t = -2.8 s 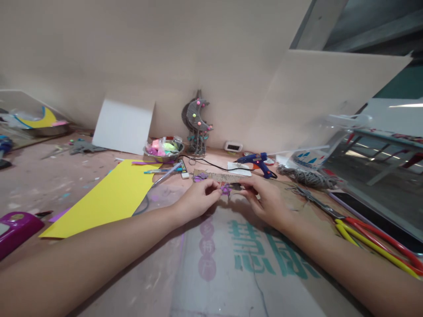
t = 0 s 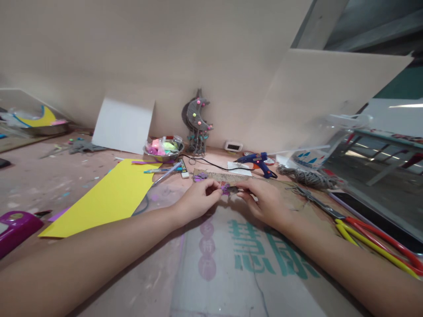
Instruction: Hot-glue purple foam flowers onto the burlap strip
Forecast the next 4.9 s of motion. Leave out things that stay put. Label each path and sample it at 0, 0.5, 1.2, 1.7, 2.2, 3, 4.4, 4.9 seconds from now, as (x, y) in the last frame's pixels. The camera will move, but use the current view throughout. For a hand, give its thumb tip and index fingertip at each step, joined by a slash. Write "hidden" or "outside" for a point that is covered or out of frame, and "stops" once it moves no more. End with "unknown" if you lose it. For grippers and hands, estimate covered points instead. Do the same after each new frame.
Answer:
purple foam flower on gray yarn: (225, 189) (225, 191) (225, 189) (224, 190) (225, 188) (224, 189) (224, 186) (223, 180)
pink thread snips: (239, 190) (238, 190) (238, 190) (238, 191) (239, 189) (238, 190) (241, 187) (222, 233)
left hand: (222, 192)/(219, 196) (222, 193)/(220, 197) (222, 191)/(218, 195) (221, 191)/(219, 196) (223, 191)/(219, 195) (221, 192)/(220, 196) (220, 188)/(220, 193) (220, 183)/(219, 186)
right hand: (242, 193)/(235, 187) (241, 193)/(234, 187) (242, 193)/(235, 187) (241, 192)/(234, 187) (242, 192)/(236, 186) (242, 193)/(235, 187) (244, 191)/(238, 182) (239, 185)/(236, 188)

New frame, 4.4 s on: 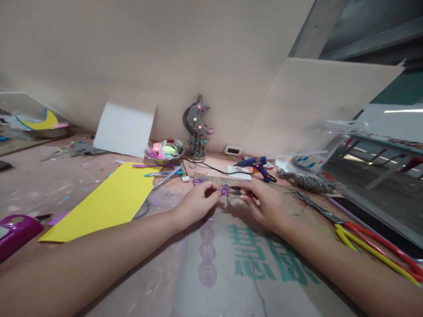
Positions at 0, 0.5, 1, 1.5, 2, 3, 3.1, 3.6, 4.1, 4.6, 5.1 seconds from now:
pink thread snips: (241, 192) (223, 238) (223, 238) (223, 238) (223, 237) (239, 200) stops
right hand: (244, 196)/(238, 187) (239, 190)/(236, 193) (230, 194)/(228, 195) (238, 186)/(234, 187) (232, 233)/(225, 233) (242, 206)/(235, 196) stops

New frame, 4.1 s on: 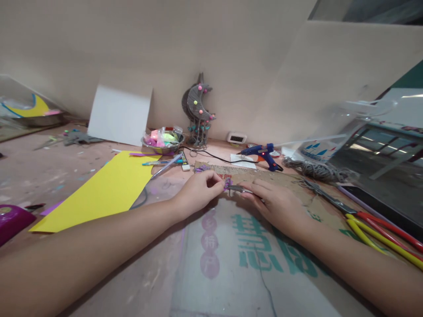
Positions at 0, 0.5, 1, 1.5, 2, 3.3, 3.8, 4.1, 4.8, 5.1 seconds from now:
pink thread snips: (243, 190) (243, 189) (243, 190) (243, 190) (238, 238) stops
blue hot glue gun: (262, 151) (262, 151) (262, 151) (262, 151) (262, 151) (262, 151) (262, 151) (264, 151) (285, 162) (280, 184)
left hand: (224, 184)/(221, 190) (223, 183)/(220, 189) (224, 184)/(221, 190) (225, 184)/(222, 189) (225, 179)/(224, 185) (233, 188)/(228, 192) (230, 186)/(226, 191) stops
right hand: (246, 195)/(239, 185) (247, 195)/(239, 184) (247, 196)/(239, 185) (247, 195)/(239, 187) (246, 210)/(239, 202) (246, 188)/(245, 193) (279, 156)/(282, 151) (258, 159)/(263, 159) (272, 172)/(271, 180) (267, 193)/(263, 197)

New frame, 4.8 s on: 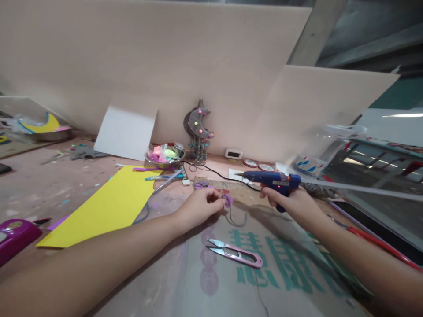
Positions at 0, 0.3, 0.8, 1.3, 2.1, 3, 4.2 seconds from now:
blue hot glue gun: (274, 180) (271, 201) (266, 205) (265, 208) (281, 165) (258, 169) (257, 170)
right hand: (264, 189)/(264, 196) (261, 209)/(258, 213) (257, 212)/(260, 218) (256, 213)/(255, 212) (271, 173)/(266, 175) (267, 176)/(266, 178) (235, 196)/(231, 205)

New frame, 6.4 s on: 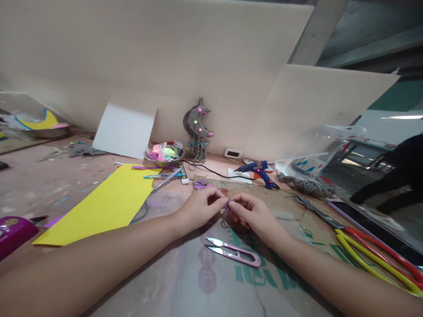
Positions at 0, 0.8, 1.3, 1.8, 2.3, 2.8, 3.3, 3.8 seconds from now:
left hand: (226, 199)/(224, 205) (224, 194)/(222, 202) (226, 197)/(225, 204) (222, 188)/(228, 198) (219, 188)/(218, 194) (219, 187)/(218, 198) (225, 196)/(227, 200) (226, 201)/(226, 206)

